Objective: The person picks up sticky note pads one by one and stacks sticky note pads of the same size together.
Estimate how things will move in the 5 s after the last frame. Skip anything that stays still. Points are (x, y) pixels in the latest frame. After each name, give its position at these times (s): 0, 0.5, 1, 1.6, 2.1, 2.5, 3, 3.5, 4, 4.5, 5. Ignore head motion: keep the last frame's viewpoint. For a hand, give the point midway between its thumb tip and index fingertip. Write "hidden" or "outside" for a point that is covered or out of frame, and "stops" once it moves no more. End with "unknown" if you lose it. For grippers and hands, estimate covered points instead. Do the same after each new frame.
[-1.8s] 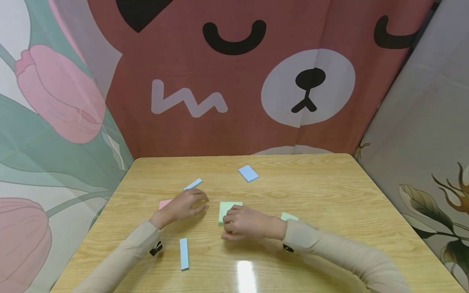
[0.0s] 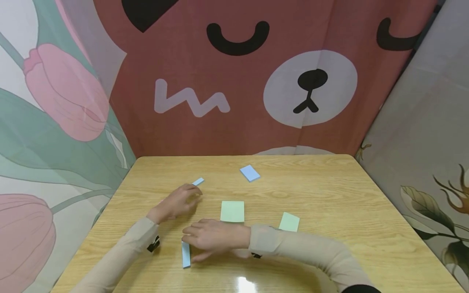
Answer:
narrow blue sticky note pad: (186, 252) (186, 252) (186, 253) (186, 253) (187, 253) (188, 253) (189, 253) (190, 253) (190, 252) (193, 252) (199, 250)
left hand: (203, 198) (195, 190) (196, 188) (196, 185) (195, 184) (196, 184) (195, 185) (196, 185) (198, 186) stops
right hand: (189, 252) (186, 255) (187, 256) (189, 259) (188, 259) (189, 259) (190, 259) (191, 259) (192, 263) (193, 262) (199, 259)

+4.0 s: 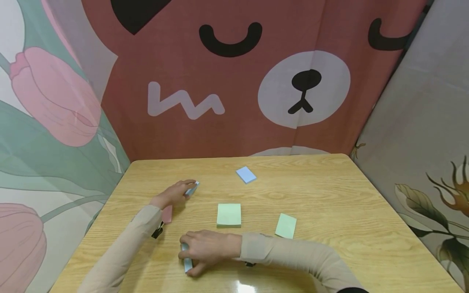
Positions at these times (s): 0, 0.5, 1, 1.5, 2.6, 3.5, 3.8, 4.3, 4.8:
narrow blue sticky note pad: (187, 257) (189, 257) (196, 254) (201, 252) (219, 235) (232, 224) (238, 222) (247, 216) (251, 216)
right hand: (189, 268) (190, 267) (195, 264) (201, 262) (220, 245) (233, 232) (238, 230) (246, 225) (249, 223)

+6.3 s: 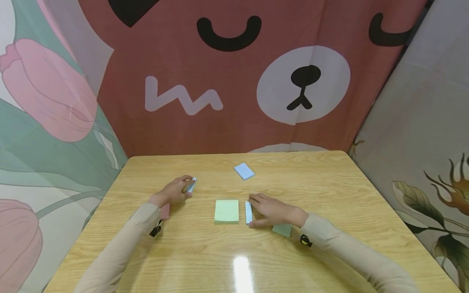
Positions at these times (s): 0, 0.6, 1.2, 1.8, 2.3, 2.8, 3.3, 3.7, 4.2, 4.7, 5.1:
left hand: (195, 187) (196, 186) (195, 181) (194, 180) (195, 181) (194, 184) (194, 183) (196, 182) (195, 181) (198, 177) (202, 176)

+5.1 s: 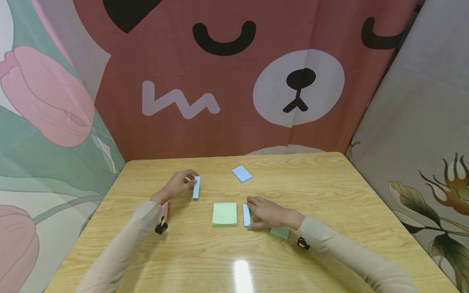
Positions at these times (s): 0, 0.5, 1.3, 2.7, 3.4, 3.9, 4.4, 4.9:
narrow blue sticky note pad: (196, 187) (203, 188) (216, 190) (232, 194) (242, 196) (244, 200) (245, 204) (247, 207)
left hand: (200, 179) (206, 180) (218, 181) (235, 186) (244, 189) (245, 192) (246, 195) (249, 200)

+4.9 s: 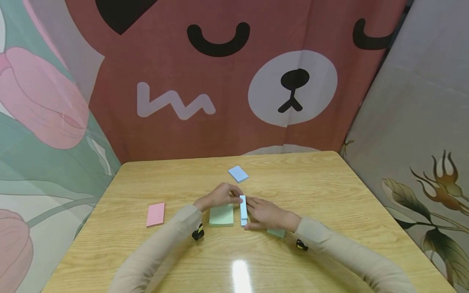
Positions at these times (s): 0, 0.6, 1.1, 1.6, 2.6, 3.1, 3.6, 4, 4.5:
left hand: (245, 200) (245, 204) (245, 206) (245, 206) (245, 201) (241, 200) (239, 198) (236, 194) (232, 192)
right hand: (245, 214) (246, 216) (246, 215) (245, 215) (248, 217) (251, 217) (256, 220) (258, 219) (263, 218)

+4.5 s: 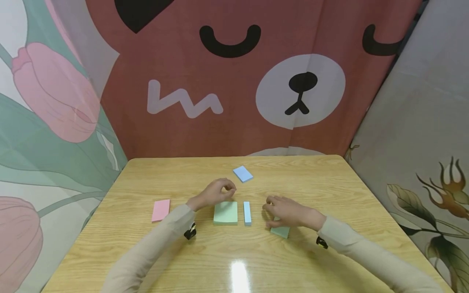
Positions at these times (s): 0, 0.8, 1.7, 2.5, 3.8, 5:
left hand: (237, 191) (222, 188) (212, 190) (203, 193) (184, 197) (172, 207)
right hand: (267, 218) (274, 225) (277, 230) stops

